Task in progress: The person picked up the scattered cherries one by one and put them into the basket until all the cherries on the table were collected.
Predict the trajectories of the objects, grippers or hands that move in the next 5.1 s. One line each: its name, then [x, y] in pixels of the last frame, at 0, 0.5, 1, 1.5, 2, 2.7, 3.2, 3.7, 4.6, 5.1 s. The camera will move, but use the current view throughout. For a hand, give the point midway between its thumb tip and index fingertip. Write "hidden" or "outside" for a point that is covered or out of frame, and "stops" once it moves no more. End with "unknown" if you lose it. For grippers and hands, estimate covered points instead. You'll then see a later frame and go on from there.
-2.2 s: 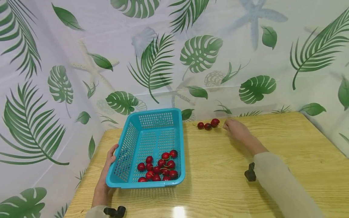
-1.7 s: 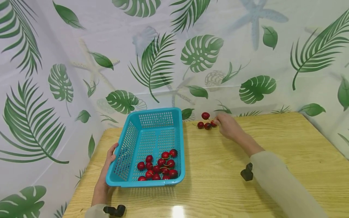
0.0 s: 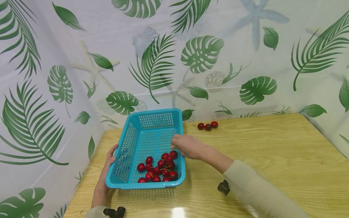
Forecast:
red cherry: [214, 124] [214, 124] [214, 124] [214, 124] [214, 124] [214, 124] [214, 125] [214, 125] [221, 130] [223, 131]
right hand: [179, 145] [178, 148] [179, 149] [179, 149] [181, 156] [174, 145] [212, 124] [217, 124] [220, 126] [223, 132]

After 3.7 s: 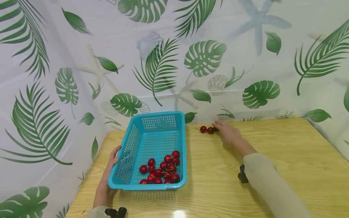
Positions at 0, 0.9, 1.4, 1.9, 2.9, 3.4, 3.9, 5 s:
red cherry: [216, 128] [224, 133] [225, 134] [227, 136] [220, 133] [204, 130] [191, 133] [152, 170]
right hand: [220, 127] [222, 130] [225, 135] [227, 128] [222, 125] [209, 124] [196, 127] [161, 164]

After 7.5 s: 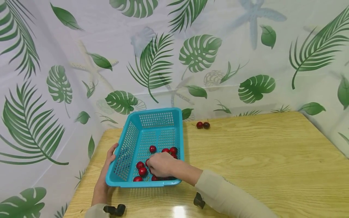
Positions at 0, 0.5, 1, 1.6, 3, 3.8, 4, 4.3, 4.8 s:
dark red cherry: [206, 125] [206, 125] [206, 125] [206, 125] [210, 132] [212, 129] [211, 129] [206, 124] [193, 117]
right hand: [161, 164] [157, 161] [166, 137] [212, 121] [216, 131] [224, 132] [223, 132] [219, 127] [206, 123]

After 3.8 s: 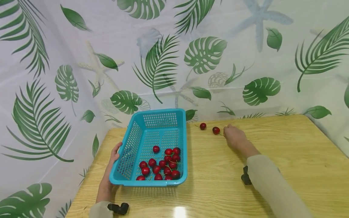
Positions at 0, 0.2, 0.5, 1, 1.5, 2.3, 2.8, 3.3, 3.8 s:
dark red cherry: [216, 130] [214, 131] [210, 125] [197, 118] [169, 130] [144, 157] [146, 166] [150, 165] [149, 174]
right hand: [227, 134] [226, 134] [222, 128] [209, 125] [186, 134] [167, 155] [168, 164] [167, 167] [168, 168]

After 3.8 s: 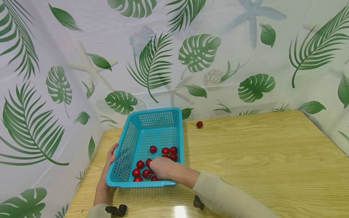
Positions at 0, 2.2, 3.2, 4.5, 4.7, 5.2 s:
red cherry: [200, 124] hidden hidden [208, 134] [207, 132] [196, 122]
right hand: [165, 168] [199, 123] [206, 129] [221, 134] [221, 133] [209, 124]

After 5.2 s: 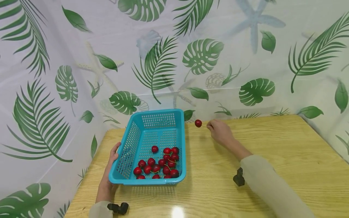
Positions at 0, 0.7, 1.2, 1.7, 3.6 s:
red cherry: [198, 123] [166, 136] [146, 157] [139, 162] hidden
right hand: [210, 126] [182, 134] [165, 149] [159, 157] [161, 167]

